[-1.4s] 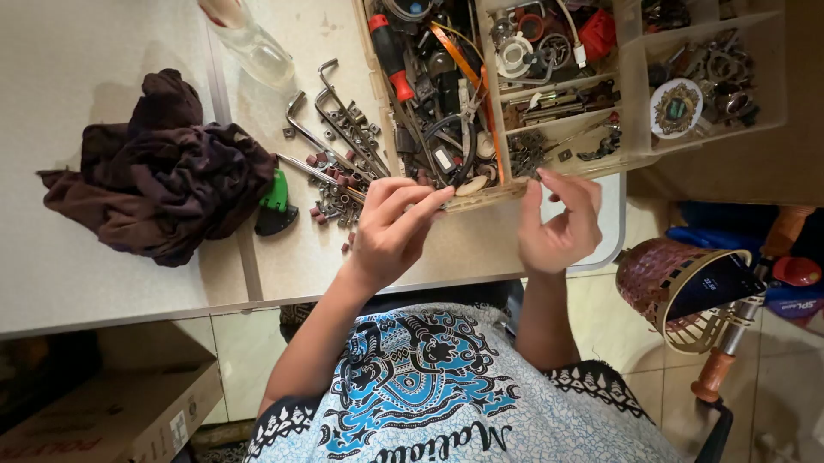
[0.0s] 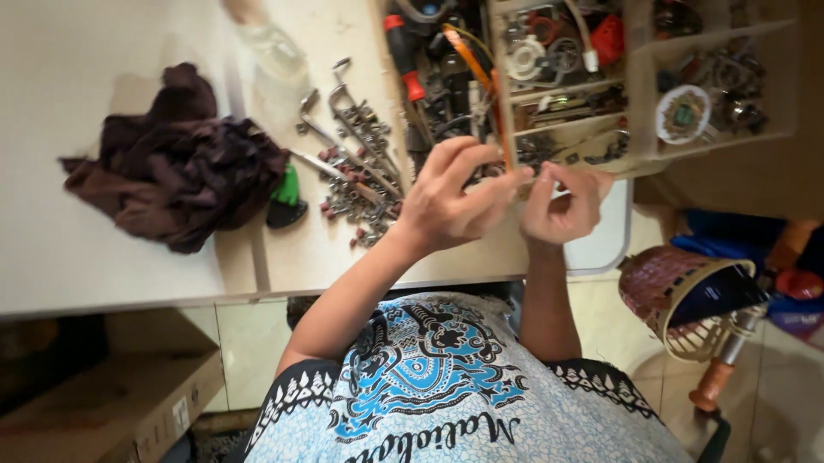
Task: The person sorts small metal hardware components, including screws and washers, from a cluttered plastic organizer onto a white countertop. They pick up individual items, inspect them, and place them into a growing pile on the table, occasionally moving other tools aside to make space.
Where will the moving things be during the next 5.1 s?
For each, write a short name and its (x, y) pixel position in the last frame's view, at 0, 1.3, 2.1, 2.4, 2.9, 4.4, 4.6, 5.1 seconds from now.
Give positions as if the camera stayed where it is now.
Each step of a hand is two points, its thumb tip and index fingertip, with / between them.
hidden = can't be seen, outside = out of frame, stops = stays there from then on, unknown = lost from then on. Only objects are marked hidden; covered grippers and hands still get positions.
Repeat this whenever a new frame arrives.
small silver screw: hidden hidden hidden (368, 234) (369, 239) (527, 165) (529, 165) (537, 166)
left hand: (506, 190)/(524, 170) (349, 224)/(342, 215) (365, 238)/(364, 226) (362, 238)/(361, 224) (354, 238)/(356, 224) stops
right hand: (550, 170)/(552, 169) (402, 229)/(404, 226) (391, 241)/(379, 231) (388, 244)/(366, 239) (391, 245)/(369, 241) (534, 171)/(540, 162) (534, 169)/(543, 163) (541, 172)/(546, 163)

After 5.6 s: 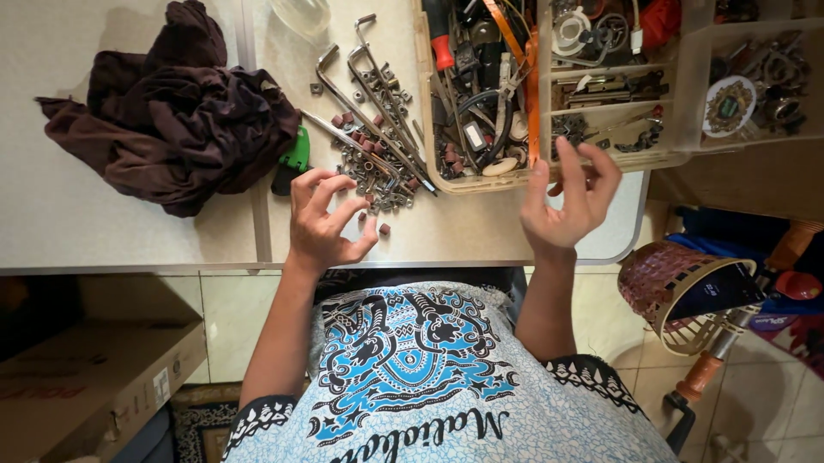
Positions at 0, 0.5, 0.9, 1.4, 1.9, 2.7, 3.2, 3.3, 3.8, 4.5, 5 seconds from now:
left hand: (370, 218)/(362, 204) (383, 233)/(372, 216) (357, 201)/(346, 198) (345, 195)/(335, 194) (353, 200)/(344, 194) (352, 204)/(347, 190) (336, 194)/(328, 169) (339, 194)/(328, 169) (344, 199)/(335, 190) (355, 201)/(350, 192) (351, 203)/(344, 193)
right hand: (545, 163)/(560, 142) (537, 179)/(548, 158) (449, 222)/(446, 215) (414, 208)/(411, 202) (409, 213)/(409, 208) (408, 213)/(407, 206) (409, 212)/(406, 205) (408, 212)/(405, 205) (407, 212)/(404, 205) (400, 207)/(391, 194) (364, 202)/(361, 193)

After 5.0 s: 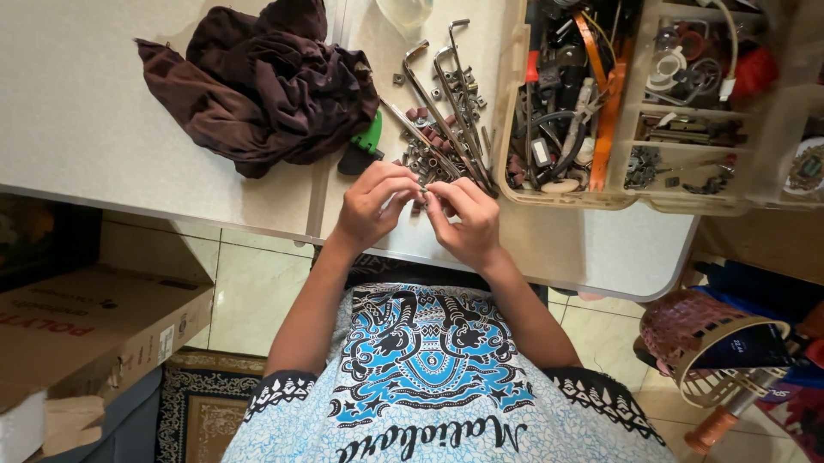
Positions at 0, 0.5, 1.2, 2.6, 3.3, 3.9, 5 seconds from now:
dark metal bolt: (424, 192) (461, 205) (645, 184) hidden hidden hidden hidden
left hand: (416, 193)/(415, 182) (413, 181)/(407, 164) (418, 182)/(419, 167) (405, 182)/(413, 160) (416, 187)/(413, 170) (418, 191)/(415, 179) (489, 208)/(505, 182)
right hand: (429, 194)/(429, 185) (474, 214)/(477, 203) (647, 199)/(657, 191) (551, 223)/(554, 206) (461, 212)/(465, 201) (464, 214)/(466, 207) (469, 217)/(472, 212)

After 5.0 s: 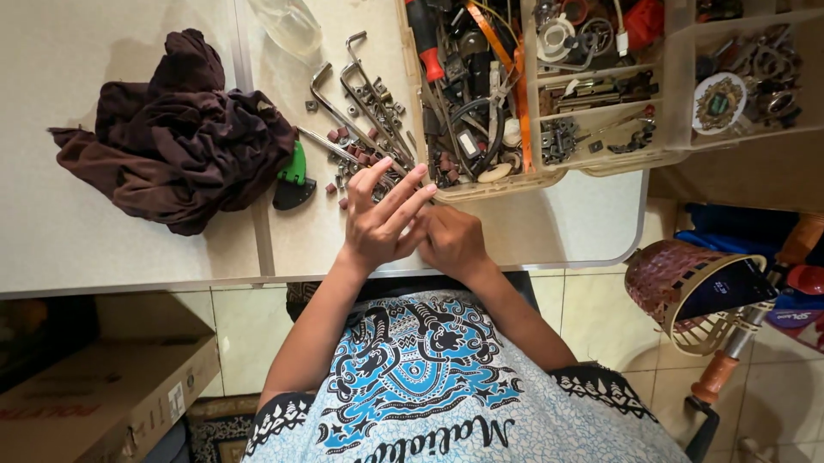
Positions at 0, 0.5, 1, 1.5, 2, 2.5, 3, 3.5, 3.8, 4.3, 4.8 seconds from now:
short metal screw: hidden hidden hidden hidden hidden hidden hidden hidden hidden (348, 176) (402, 199)
left hand: (428, 211)/(432, 184) (422, 212)/(434, 187) (410, 228)/(416, 184) (418, 223)/(423, 185) (417, 221)/(421, 186) (413, 237)/(417, 201) (362, 187)/(360, 179) (361, 201)/(350, 174) (356, 193)/(351, 167) (349, 188)/(341, 186) (396, 204)/(382, 184)
right hand: (417, 223)/(418, 218) (419, 220)/(423, 219) (423, 227)/(428, 223) (523, 205)/(530, 202) (551, 161)/(558, 156) (556, 162)/(556, 158) (570, 164)/(571, 161) (578, 159)/(578, 164) (546, 179)/(574, 162) (436, 215)/(436, 206) (415, 207)/(414, 197)

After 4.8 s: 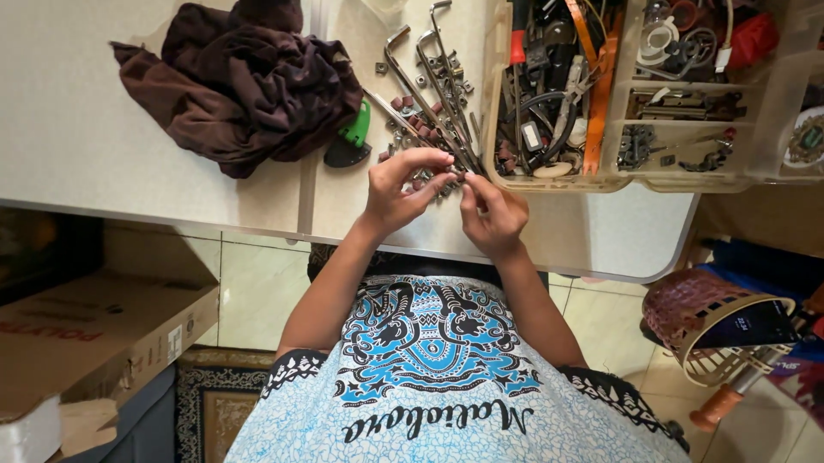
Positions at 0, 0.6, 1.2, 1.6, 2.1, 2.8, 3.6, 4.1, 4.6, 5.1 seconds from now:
short metal screw: (458, 172) (463, 175) (475, 189) (633, 169) hidden hidden hidden hidden hidden hidden
left hand: (451, 176)/(444, 153) (456, 182)/(456, 164) (446, 175)/(444, 153) (454, 178)/(450, 151) (447, 177)/(451, 155) (447, 176)/(451, 156) (435, 168)/(442, 158) (390, 151)/(388, 140) (387, 150)/(386, 134) (391, 150)/(397, 130)
right hand: (467, 183)/(472, 172) (468, 182)/(471, 172) (486, 198)/(492, 189) (632, 180)/(638, 173) (628, 175)/(649, 160) (613, 174)/(649, 142) (601, 189)/(605, 206) (491, 189)/(494, 196) (484, 184)/(492, 180) (479, 184)/(484, 173)

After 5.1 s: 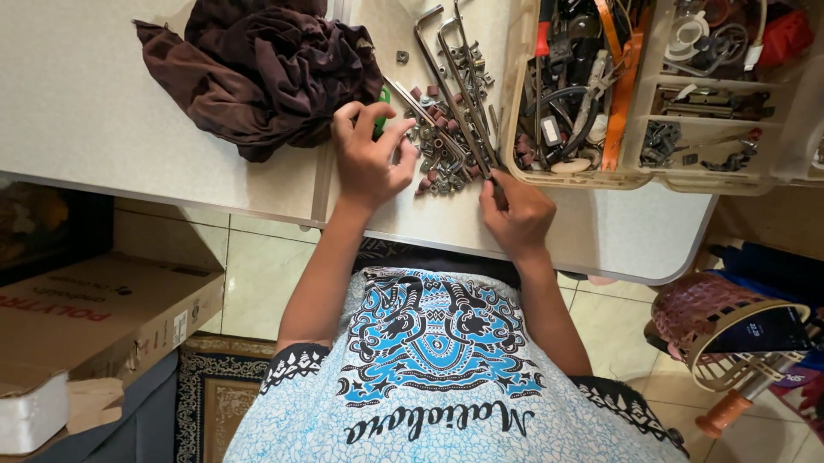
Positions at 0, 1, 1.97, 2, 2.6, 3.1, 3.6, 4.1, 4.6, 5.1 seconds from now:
silver bolt: hidden (426, 131) (477, 189) (479, 189) (481, 195) (485, 195) (510, 202) (534, 203) (650, 156) (650, 152)
left hand: (402, 142)/(410, 122) (421, 134)/(418, 129) (472, 185)/(468, 178) (473, 187)/(470, 179) (481, 206)/(478, 169) (482, 208)/(478, 167) (505, 205)/(514, 182) (520, 211)/(531, 194) (449, 161)/(459, 148) (434, 157)/(443, 141)
right hand: (489, 181)/(495, 170) (488, 183)/(490, 172) (479, 191)/(486, 179) (480, 192)/(488, 180) (489, 198)/(493, 189) (495, 200)/(498, 190) (512, 208)/(522, 200) (534, 208)/(542, 198) (649, 165)/(667, 159) (650, 164)/(667, 156)

